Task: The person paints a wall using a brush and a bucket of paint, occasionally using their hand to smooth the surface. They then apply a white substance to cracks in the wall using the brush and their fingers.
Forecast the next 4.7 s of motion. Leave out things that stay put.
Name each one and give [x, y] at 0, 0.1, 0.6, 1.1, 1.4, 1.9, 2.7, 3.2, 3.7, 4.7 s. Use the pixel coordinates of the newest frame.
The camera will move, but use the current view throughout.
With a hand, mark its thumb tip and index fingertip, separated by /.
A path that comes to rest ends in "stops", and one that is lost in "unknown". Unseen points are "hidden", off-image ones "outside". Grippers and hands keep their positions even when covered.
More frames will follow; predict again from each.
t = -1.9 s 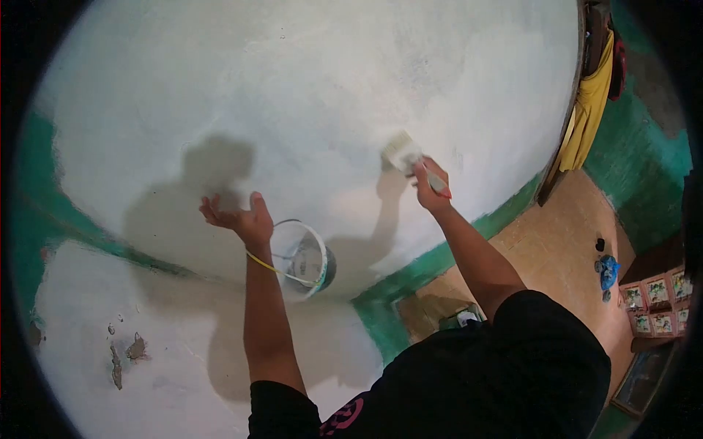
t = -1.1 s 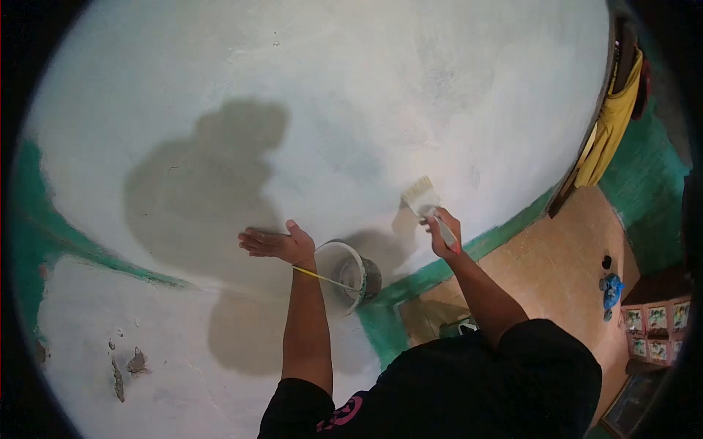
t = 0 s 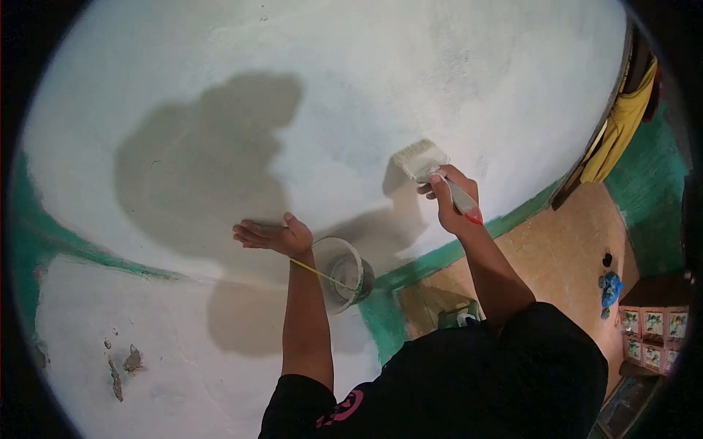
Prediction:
wide paintbrush with red-tipped handle: [425, 167] [425, 165] [434, 184] [434, 195] [438, 183] [428, 194] [437, 184] [403, 141] [428, 166] [436, 176]
small paint bucket with yellow handle: [342, 275] [341, 275] [345, 275] [347, 274] [345, 277] [341, 278] [329, 343] [335, 325] [356, 306] [354, 278]
left hand: [288, 213]/[244, 224] [285, 213]/[242, 224] [289, 214]/[244, 222] [291, 215]/[245, 224] [289, 215]/[243, 226] [294, 215]/[244, 225] [293, 274]/[272, 265] [311, 254]/[278, 231] [343, 230]/[290, 203] [353, 220]/[296, 202]
right hand: [434, 176]/[428, 177] [437, 179]/[428, 178] [440, 186]/[431, 188] [440, 209]/[432, 202] [445, 190]/[437, 183] [435, 201]/[429, 201] [440, 220]/[429, 200] [413, 163]/[423, 153] [434, 181]/[435, 174] [440, 193]/[438, 194]

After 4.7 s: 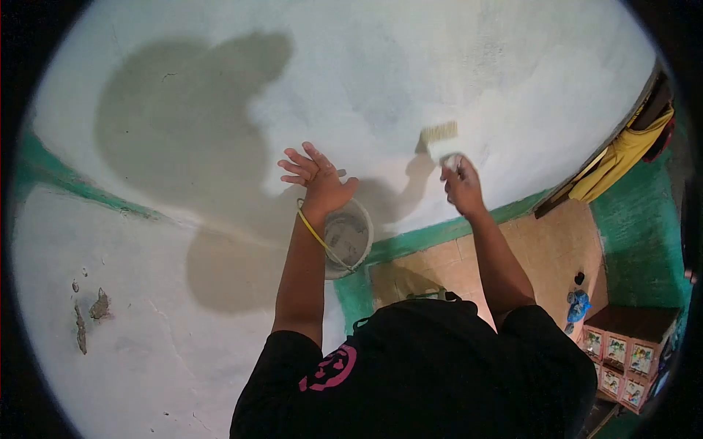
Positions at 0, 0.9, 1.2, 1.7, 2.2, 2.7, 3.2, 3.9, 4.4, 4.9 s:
wide paintbrush with red-tipped handle: [445, 149] [435, 198] [432, 161] [420, 141] [415, 186] [398, 199] [366, 160] [350, 151] [356, 159] [389, 193]
small paint bucket with yellow handle: [345, 236] [346, 234] [349, 231] [342, 270] [330, 274] [321, 258] [321, 239] [316, 242] stops
left hand: [353, 177]/[299, 148] [355, 173]/[298, 149] [357, 174]/[298, 148] [353, 195]/[304, 151] [329, 196]/[266, 167] [318, 169]/[239, 159] [322, 163]/[249, 156] [318, 168]/[250, 157] stops
right hand: [446, 167]/[443, 167] [433, 205]/[433, 203] [435, 181]/[430, 176] [428, 174]/[420, 164] [420, 200]/[424, 184] [401, 209]/[399, 205] [379, 184]/[374, 173] [366, 179]/[358, 172] [371, 180]/[362, 179] [393, 199]/[391, 201]

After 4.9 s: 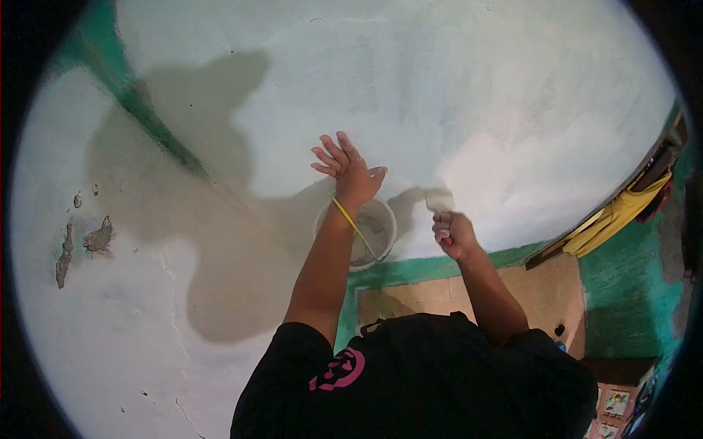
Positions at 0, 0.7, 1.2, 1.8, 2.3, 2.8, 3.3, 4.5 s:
wide paintbrush with red-tipped handle: [439, 204] [434, 201] [431, 201] [384, 168] [350, 197] [342, 175] hidden [338, 168]
small paint bucket with yellow handle: [366, 233] [362, 234] [369, 235] [366, 309] [346, 315] [347, 284] hidden [353, 287]
left hand: [384, 170]/[332, 138] [383, 169]/[334, 138] [392, 173]/[333, 137] [384, 214]/[391, 219] [350, 231]/[364, 233] [341, 207]/[355, 206] unknown
right hand: [442, 210]/[440, 212] [439, 210]/[434, 213] [438, 213]/[435, 214] [381, 195]/[379, 203] outside outside unknown

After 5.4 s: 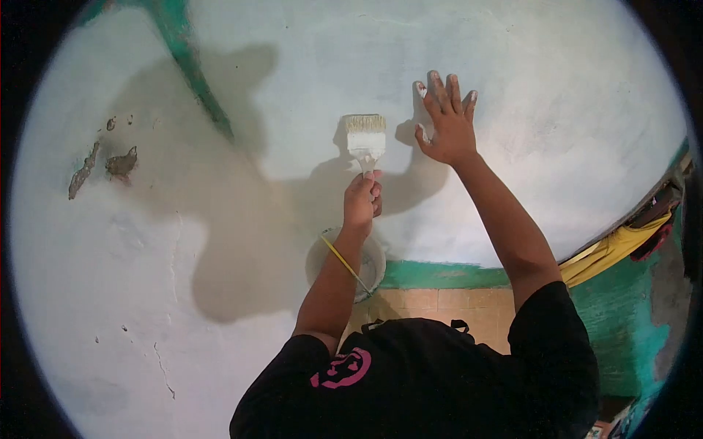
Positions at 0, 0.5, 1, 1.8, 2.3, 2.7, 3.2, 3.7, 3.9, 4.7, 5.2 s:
wide paintbrush with red-tipped handle: [366, 144] [373, 160] [379, 152] [379, 163] [369, 169] [371, 183] [404, 211] [389, 244] [388, 239] [407, 269] [379, 310]
small paint bucket with yellow handle: [356, 264] [367, 269] [368, 245] [361, 266] [364, 268] [361, 278] [367, 296] [357, 283] [359, 278] [388, 287] [362, 298]
left hand: [368, 175]/[380, 176] [375, 184]/[383, 188] [376, 174]/[385, 182] [378, 187]/[384, 193] [374, 192]/[379, 198] [374, 208]/[379, 210] [398, 238]/[397, 237] [378, 237]/[376, 230] [377, 229]/[374, 224] [376, 278]/[380, 278] [366, 305]/[368, 293]
right hand: [425, 125]/[421, 85] [415, 147]/[417, 112] [410, 147]/[416, 113] [409, 149]/[415, 115] [409, 147]/[415, 114] [411, 152]/[416, 117] [398, 223]/[390, 230] [377, 271]/[383, 258] [376, 275]/[379, 268] [397, 294]/[401, 291] [395, 320]/[393, 320]

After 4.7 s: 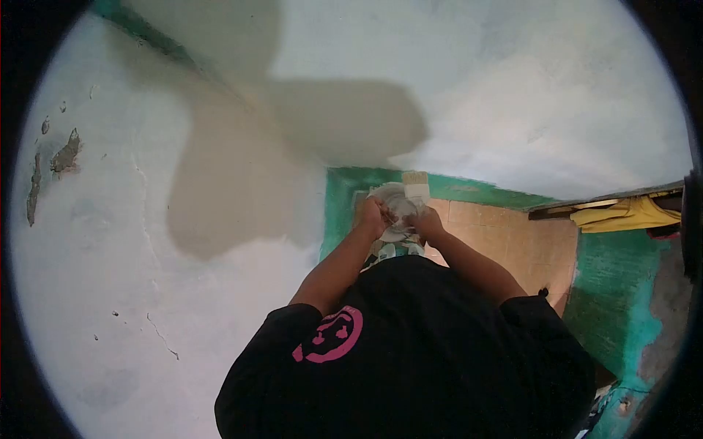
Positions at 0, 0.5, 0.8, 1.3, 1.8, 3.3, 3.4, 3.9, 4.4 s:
wide paintbrush with red-tipped handle: [416, 192] [384, 236] [399, 231] [391, 225] [411, 197] [384, 96] [384, 116] [389, 101] [377, 3]
small paint bucket with yellow handle: [393, 212] [364, 226] [374, 229] [383, 223] [375, 218] [348, 241] [342, 247] [334, 255] [335, 260]
left hand: [380, 202]/[385, 201] [368, 234]/[371, 219] [371, 247]/[373, 226] [386, 241]/[391, 222] [362, 204]/[369, 202] [331, 229]/[334, 232] [327, 233]/[331, 236] [320, 246]/[322, 252] [323, 247]/[326, 252]
right hand: [404, 221]/[408, 216] [401, 249]/[399, 247] [404, 239]/[402, 229] [407, 255]/[401, 246] [429, 228]/[422, 219] [386, 118]/[385, 123] [384, 130]/[383, 135] [390, 118]/[389, 124] [384, 60]/[378, 67]

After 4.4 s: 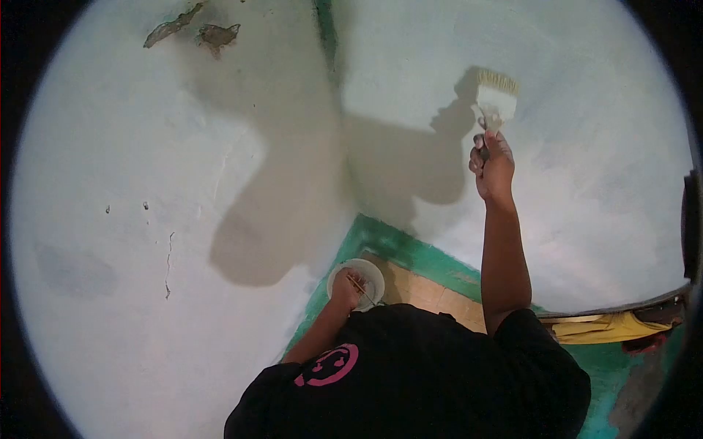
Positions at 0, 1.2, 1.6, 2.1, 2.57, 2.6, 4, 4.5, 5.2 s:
wide paintbrush with red-tipped handle: [495, 102] [425, 144] [427, 167] [195, 90] [238, 166] [234, 165] [235, 175] [172, 119] [196, 115]
small paint bucket with yellow handle: [357, 284] [352, 291] [349, 293] [329, 299] [305, 312] [306, 313] [287, 330] [285, 337] [288, 336]
left hand: [351, 269]/[352, 274] [338, 280]/[342, 285] [332, 284]/[335, 289] [315, 289]/[323, 288] [290, 301]/[297, 301] [289, 302]/[297, 301] [267, 328]/[274, 322] [264, 341]/[270, 336] [267, 343]/[273, 338]
right hand: [483, 139]/[478, 142] [435, 173]/[434, 173] [428, 185]/[429, 187] [248, 126]/[245, 109] [272, 180]/[268, 169] [267, 174]/[262, 164] [268, 185]/[267, 170] [223, 133]/[217, 122] [240, 123]/[239, 115]

